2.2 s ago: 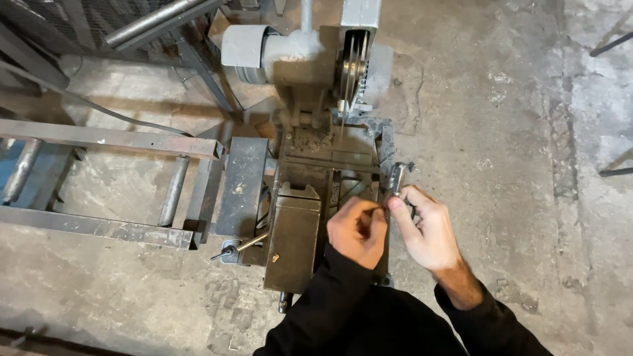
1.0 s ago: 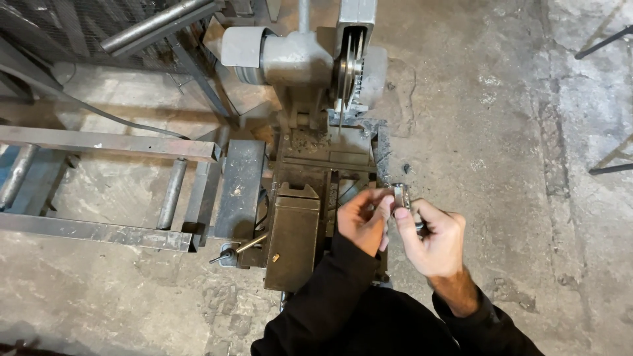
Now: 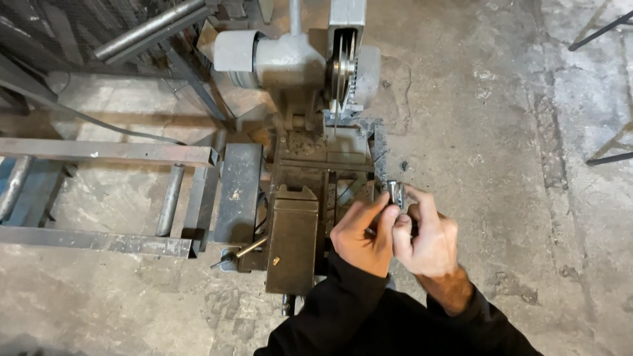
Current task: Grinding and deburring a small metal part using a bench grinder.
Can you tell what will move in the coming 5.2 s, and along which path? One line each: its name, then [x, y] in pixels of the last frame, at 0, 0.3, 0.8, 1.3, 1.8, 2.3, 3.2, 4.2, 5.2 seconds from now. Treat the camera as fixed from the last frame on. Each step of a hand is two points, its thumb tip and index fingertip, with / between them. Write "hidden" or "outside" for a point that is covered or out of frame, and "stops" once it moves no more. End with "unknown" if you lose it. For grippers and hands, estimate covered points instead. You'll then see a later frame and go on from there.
small metal part with bent rod handle: [396, 197] [389, 196] [384, 192] [380, 191] [374, 188] [360, 163] [345, 145] stops
left hand: [393, 206]/[388, 195] [393, 210]/[381, 194] [386, 203]/[376, 187] [381, 203]/[373, 183] [372, 197]/[364, 180] [357, 176]/[355, 160] [342, 154]/[338, 146] [340, 153]/[339, 147] [342, 155]/[336, 153]
right hand: [404, 216]/[401, 187] [405, 216]/[393, 190] [389, 224]/[394, 230] [374, 237]/[388, 230] [378, 212]/[391, 221] [365, 180]/[377, 200] [350, 159]/[368, 173] [350, 162]/[369, 171] [346, 172]/[367, 176]

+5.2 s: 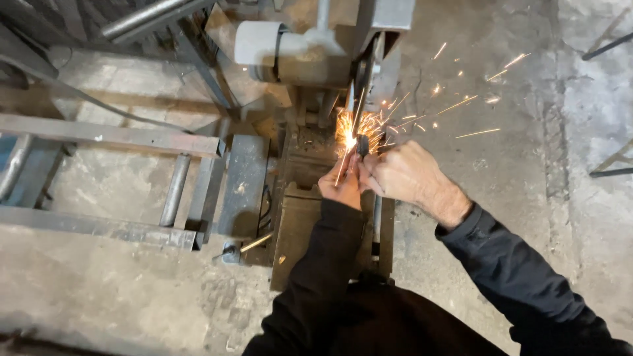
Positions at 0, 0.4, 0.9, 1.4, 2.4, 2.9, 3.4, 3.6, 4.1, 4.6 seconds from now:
small metal part with bent rod handle: [362, 147] [362, 149] [369, 148] [384, 152] [370, 144] [372, 146] [412, 168] [403, 163] [376, 146] [373, 144]
left hand: [358, 159]/[351, 156] [359, 162]/[356, 158] [368, 159]/[365, 153] [382, 168]/[376, 155] [368, 157]/[364, 152] [374, 157]/[370, 152] [419, 181]/[406, 165] [403, 173]/[395, 161] [373, 157]/[373, 153] [367, 157]/[366, 152]
right hand: [363, 178]/[385, 183] [367, 176]/[390, 177] [375, 169]/[393, 180] [389, 170]/[406, 191] [377, 157]/[398, 176] [380, 165]/[389, 187] [424, 184]/[416, 215] [411, 178]/[412, 207] [382, 163]/[402, 175] [375, 157]/[391, 182]

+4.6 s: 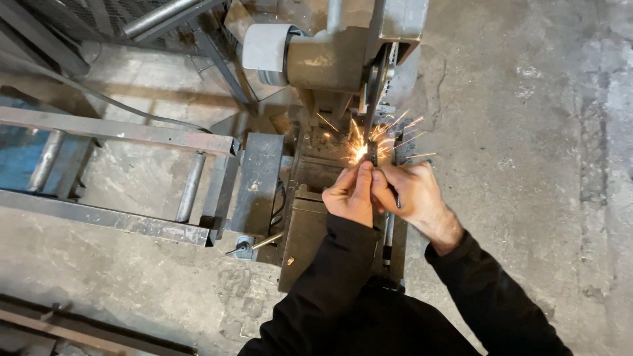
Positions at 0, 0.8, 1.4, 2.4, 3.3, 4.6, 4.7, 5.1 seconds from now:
small metal part with bent rod handle: [372, 155] [388, 167] [388, 162] [385, 173] [374, 162] [367, 157] stops
left hand: [366, 166]/[366, 160] [383, 173]/[377, 170] [388, 170]/[384, 171] [377, 170]/[377, 174] [363, 161]/[362, 169] [357, 158]/[356, 167] stops
right hand: [371, 172]/[388, 198] [395, 190]/[414, 203] [390, 190]/[411, 200] [380, 191]/[394, 202] [360, 182]/[372, 191] [360, 175]/[368, 184] [350, 173]/[357, 183] [349, 172]/[358, 186]

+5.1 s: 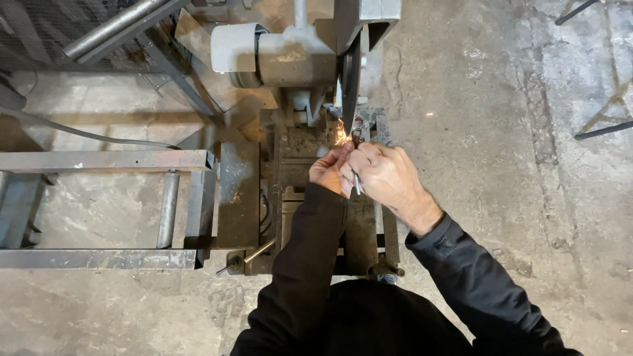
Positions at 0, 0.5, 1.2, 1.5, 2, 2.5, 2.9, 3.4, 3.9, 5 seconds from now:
small metal part with bent rod handle: [357, 140] [358, 139] [359, 139] [358, 139] [362, 141] [360, 142] [361, 139] [360, 139] [359, 138] [371, 157]
right hand: [351, 158]/[361, 170] [349, 159]/[365, 168] [348, 163]/[369, 172] [346, 165]/[365, 171] [354, 153]/[371, 171] [365, 141]/[375, 172] [350, 159]/[364, 169] [365, 143]/[372, 172] [348, 156]/[364, 167] [392, 148]/[386, 180]

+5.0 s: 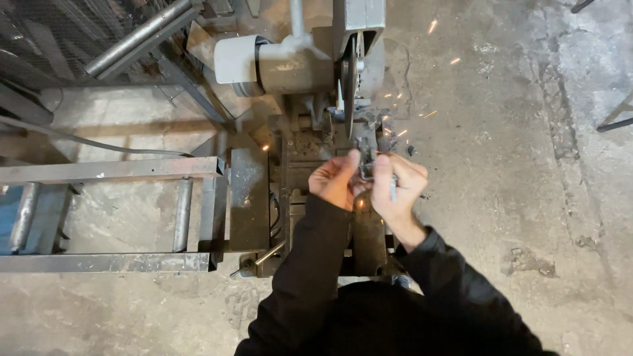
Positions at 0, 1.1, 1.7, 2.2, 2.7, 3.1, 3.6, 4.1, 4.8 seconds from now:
small metal part with bent rod handle: [366, 163] [455, 176] [419, 181] [430, 191] [419, 188] [428, 187] [407, 182] [404, 193] [406, 207]
left hand: [353, 154]/[353, 165] [463, 184]/[452, 180] [427, 191]/[419, 195] [427, 199]/[431, 200] [422, 198]/[412, 199] [428, 191]/[432, 194] [401, 189]/[398, 190] [398, 200]/[401, 197] [405, 215]/[398, 213]
right hand: [382, 155]/[379, 186] [501, 173]/[483, 202] [452, 182]/[442, 207] [444, 176]/[451, 204] [459, 236]/[466, 217] [429, 174]/[415, 194] [451, 204]/[473, 213] [415, 176]/[430, 200] [443, 200]/[444, 215]

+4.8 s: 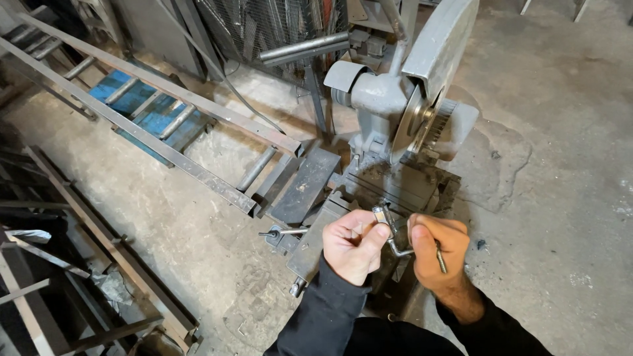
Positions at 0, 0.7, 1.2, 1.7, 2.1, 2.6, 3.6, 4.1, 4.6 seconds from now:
small metal part with bent rod handle: [385, 222] [409, 207] [408, 185] [404, 186] [403, 197] [401, 205] [382, 231] [367, 243] [363, 257]
left hand: [383, 230]/[380, 226] [410, 217]/[400, 214] [402, 190]/[401, 192] [400, 191]/[398, 192] [399, 192]/[393, 190] [385, 205]/[386, 207] [370, 229]/[374, 222] [350, 235]/[357, 230] [349, 241]/[365, 248]
right hand: [414, 228]/[412, 244] [426, 217]/[438, 246] [399, 200]/[413, 208] [392, 203]/[407, 205] [392, 215]/[401, 206] [399, 221]/[395, 213] [376, 261]/[391, 239] [369, 260]/[374, 246] [377, 266]/[374, 247]

